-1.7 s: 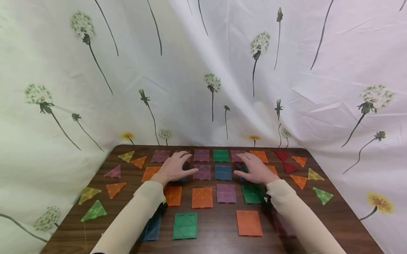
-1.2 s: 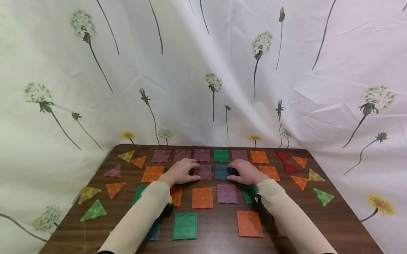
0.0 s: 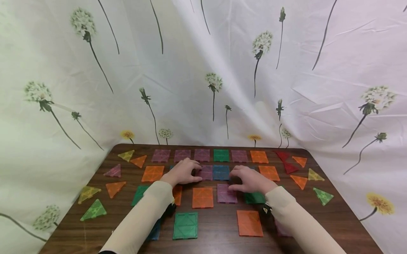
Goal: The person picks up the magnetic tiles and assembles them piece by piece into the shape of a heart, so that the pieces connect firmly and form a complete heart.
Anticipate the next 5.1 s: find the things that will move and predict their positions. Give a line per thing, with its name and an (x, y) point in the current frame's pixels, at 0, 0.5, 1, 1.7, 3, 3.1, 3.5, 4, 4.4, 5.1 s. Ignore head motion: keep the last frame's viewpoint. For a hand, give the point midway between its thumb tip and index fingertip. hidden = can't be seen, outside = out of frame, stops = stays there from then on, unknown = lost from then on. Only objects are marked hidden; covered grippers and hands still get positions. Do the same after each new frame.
orange square tile: (203, 198) (203, 198) (203, 198) (203, 198) (204, 196) (203, 195) (205, 188) stops
left hand: (194, 174) (194, 174) (195, 174) (195, 174) (194, 198) (194, 196) (196, 194) (197, 192) (197, 168) (192, 150)
right hand: (220, 183) (221, 195) (219, 193) (218, 187) (218, 187) (218, 187) (218, 187) (219, 188) (219, 166) (216, 150)

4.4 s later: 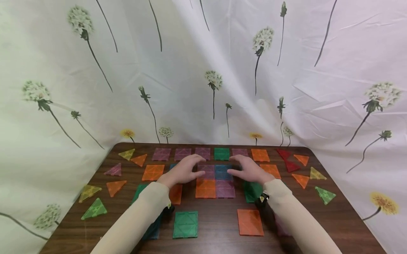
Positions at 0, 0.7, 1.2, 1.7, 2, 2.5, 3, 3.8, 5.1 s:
purple square tile: (203, 152) (203, 152) (203, 152) (203, 152) (204, 153) (202, 153) (202, 153) (201, 159) (208, 160)
green square tile: (221, 153) (221, 153) (221, 153) (221, 153) (220, 153) (221, 153) (224, 151) (223, 159) (224, 161)
left hand: (197, 166) (192, 148) (197, 149) (197, 151) (197, 151) (196, 149) (194, 147) (193, 154) (201, 155)
right hand: (220, 164) (216, 149) (214, 148) (214, 153) (214, 152) (215, 149) (218, 147) (217, 154) (217, 156)

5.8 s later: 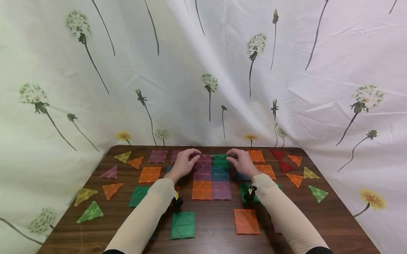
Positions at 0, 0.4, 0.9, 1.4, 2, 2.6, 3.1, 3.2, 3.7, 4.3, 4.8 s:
purple square tile: (175, 155) (175, 155) (175, 155) (183, 155) (184, 153) (183, 153) (185, 157) (186, 159) (194, 167) stops
left hand: (192, 155) (181, 154) (175, 154) (176, 154) (172, 149) (171, 147) (175, 154) (176, 156) (183, 165) (188, 167) (188, 167)

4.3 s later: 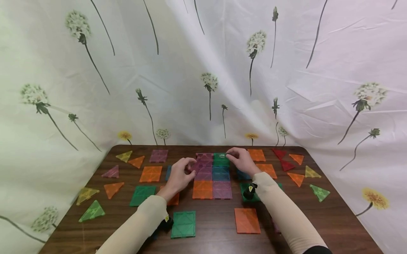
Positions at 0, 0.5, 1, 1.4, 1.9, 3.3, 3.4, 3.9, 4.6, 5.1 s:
purple square tile: (158, 155) (158, 155) (158, 155) (158, 155) (158, 155) (158, 155) (162, 153) (162, 152) (160, 149) (167, 152)
purple square tile: hidden hidden hidden hidden hidden (234, 155) (234, 155) (235, 155) (239, 151) (243, 149)
left hand: (188, 167) (189, 166) (190, 165) (190, 166) (189, 163) (154, 153) (154, 153) (155, 153) (153, 147) (162, 147)
right hand: (218, 155) (218, 155) (217, 154) (218, 154) (218, 154) (228, 153) (227, 153) (227, 154) (231, 148) (235, 146)

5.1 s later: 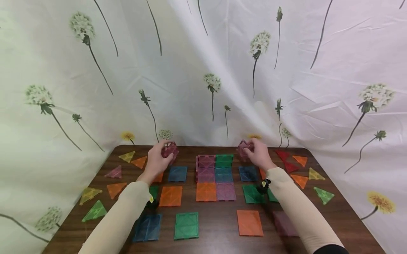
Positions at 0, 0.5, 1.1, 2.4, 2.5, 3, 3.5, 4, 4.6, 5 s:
purple square tile: (206, 175) (206, 175) (206, 175) (206, 175) (206, 175) (204, 170) (203, 165) stops
blue square tile: (224, 175) (224, 175) (224, 175) (224, 175) (224, 175) (221, 170) (220, 164) stops
purple square tile: (226, 191) (226, 191) (226, 191) (226, 191) (226, 191) (223, 185) (222, 177) stops
orange square tile: (206, 191) (206, 191) (206, 191) (206, 191) (206, 191) (204, 185) (202, 178) stops
purple square tile: (207, 161) (207, 161) (207, 161) (207, 161) (207, 161) (204, 156) (204, 152) stops
green square tile: (224, 161) (224, 161) (224, 161) (224, 161) (224, 161) (222, 156) (221, 151) stops
purple square tile: (197, 168) (197, 168) (197, 168) (197, 168) (197, 168) (195, 160) (195, 155) stops
purple square tile: (170, 153) (179, 165) (187, 176) (194, 184) (195, 184) (193, 178) (194, 171) stops
purple square tile: (245, 150) (249, 159) (236, 169) (233, 167) (233, 167) (231, 162) (230, 157) stops
left hand: (165, 148) (175, 162) (184, 174) (196, 184) (195, 185) (192, 177) (191, 170) (165, 164) (171, 171) (171, 170)
right hand: (237, 147) (239, 153) (225, 164) (221, 163) (222, 165) (221, 162) (220, 155) (243, 148) (247, 153) (246, 154)

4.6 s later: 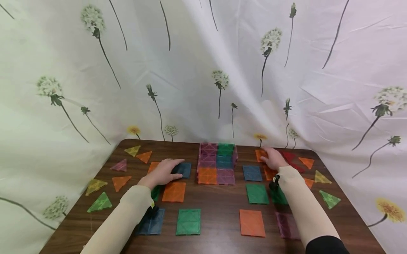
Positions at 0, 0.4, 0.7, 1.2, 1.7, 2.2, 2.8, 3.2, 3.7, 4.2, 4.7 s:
blue square tile: (183, 170) (182, 169) (182, 166) (176, 165) (173, 161) (182, 161) (201, 172) (204, 175) (208, 175) (224, 178) (229, 179)
orange square tile: (261, 156) (261, 156) (262, 154) (269, 152) (267, 155) (252, 168) (238, 173) (237, 171) stops
left hand: (176, 167) (176, 167) (175, 164) (170, 160) (170, 155) (181, 154) (200, 167) (203, 172) (205, 171) (216, 175) (222, 175)
right hand: (253, 152) (252, 153) (253, 152) (259, 149) (259, 149) (244, 162) (229, 166) (227, 164) stops

